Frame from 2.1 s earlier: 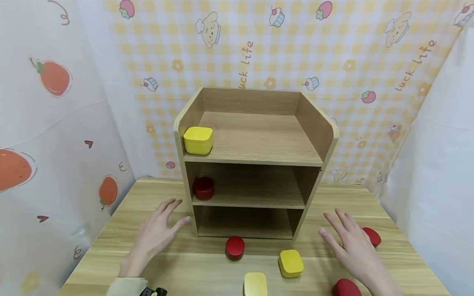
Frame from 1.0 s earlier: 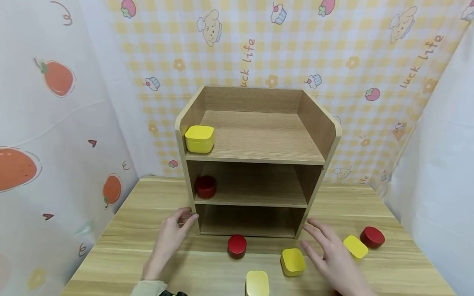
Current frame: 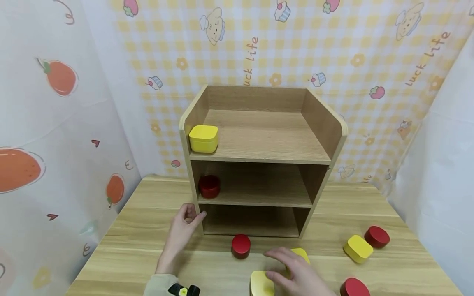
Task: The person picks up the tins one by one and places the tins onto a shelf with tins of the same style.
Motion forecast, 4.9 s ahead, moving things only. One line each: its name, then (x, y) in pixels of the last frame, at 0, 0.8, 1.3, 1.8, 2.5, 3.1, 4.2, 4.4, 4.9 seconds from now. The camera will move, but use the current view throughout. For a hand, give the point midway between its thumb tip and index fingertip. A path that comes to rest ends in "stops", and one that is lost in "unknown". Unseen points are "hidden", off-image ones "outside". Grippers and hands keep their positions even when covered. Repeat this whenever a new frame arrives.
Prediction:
yellow square tin: (261, 284) (261, 281) (261, 283) (260, 282) (266, 256) (271, 226) (253, 157) (250, 148) (245, 139)
right hand: (262, 267) (260, 286) (254, 288) (253, 287) (263, 259) (268, 230) (249, 158) (246, 148) (240, 138)

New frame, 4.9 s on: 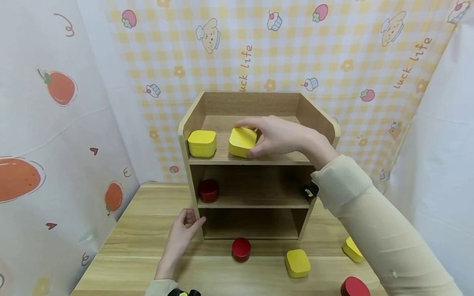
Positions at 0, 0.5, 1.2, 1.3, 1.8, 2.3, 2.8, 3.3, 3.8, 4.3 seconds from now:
right hand: (238, 141) (235, 140) (232, 142) (232, 142) (228, 139) (239, 135) (263, 157) (288, 192) (289, 226) (291, 243)

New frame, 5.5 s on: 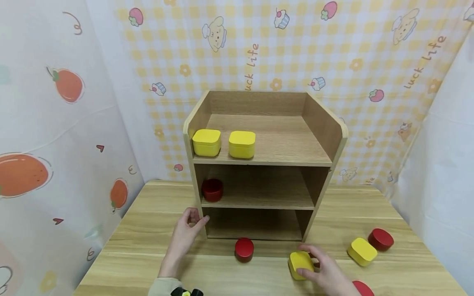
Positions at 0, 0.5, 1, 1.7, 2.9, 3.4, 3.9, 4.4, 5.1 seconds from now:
yellow square tin: (301, 266) (300, 266) (301, 266) (301, 261) (300, 219) (298, 197) (295, 178) (293, 156) (281, 145)
right hand: (295, 261) (295, 266) (297, 267) (297, 264) (298, 222) (295, 200) (294, 181) (290, 158) (275, 143)

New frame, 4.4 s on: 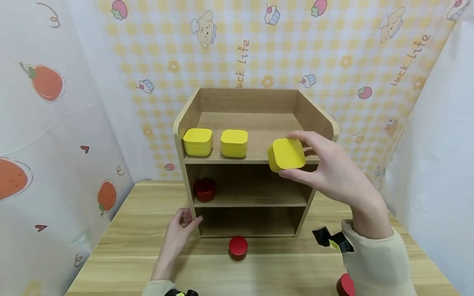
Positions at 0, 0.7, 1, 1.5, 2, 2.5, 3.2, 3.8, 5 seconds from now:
yellow square tin: (287, 155) (274, 144) (271, 143) stops
right hand: (283, 157) (268, 142) (264, 141) (264, 140) (266, 134) (280, 142) (326, 178) (360, 201) (358, 234)

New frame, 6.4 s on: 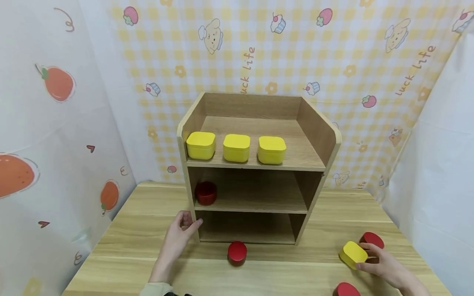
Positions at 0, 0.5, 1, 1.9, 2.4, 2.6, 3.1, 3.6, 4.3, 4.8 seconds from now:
yellow square tin: (353, 255) (356, 254) (362, 247) (359, 236) (350, 229) (348, 227) (337, 222) (326, 220) (315, 190) (310, 165)
right hand: (358, 255) (359, 256) (364, 251) (360, 240) (350, 234) (347, 231) (336, 227) (324, 227) (316, 196) (311, 169)

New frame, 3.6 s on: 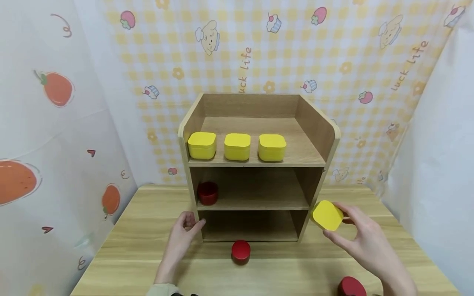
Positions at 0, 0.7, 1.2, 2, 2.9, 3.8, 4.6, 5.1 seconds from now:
yellow square tin: (327, 215) (316, 186) (310, 161) (308, 151) stops
right hand: (326, 222) (318, 192) (312, 165) (307, 151) (306, 145) (276, 207) (243, 241) (234, 252)

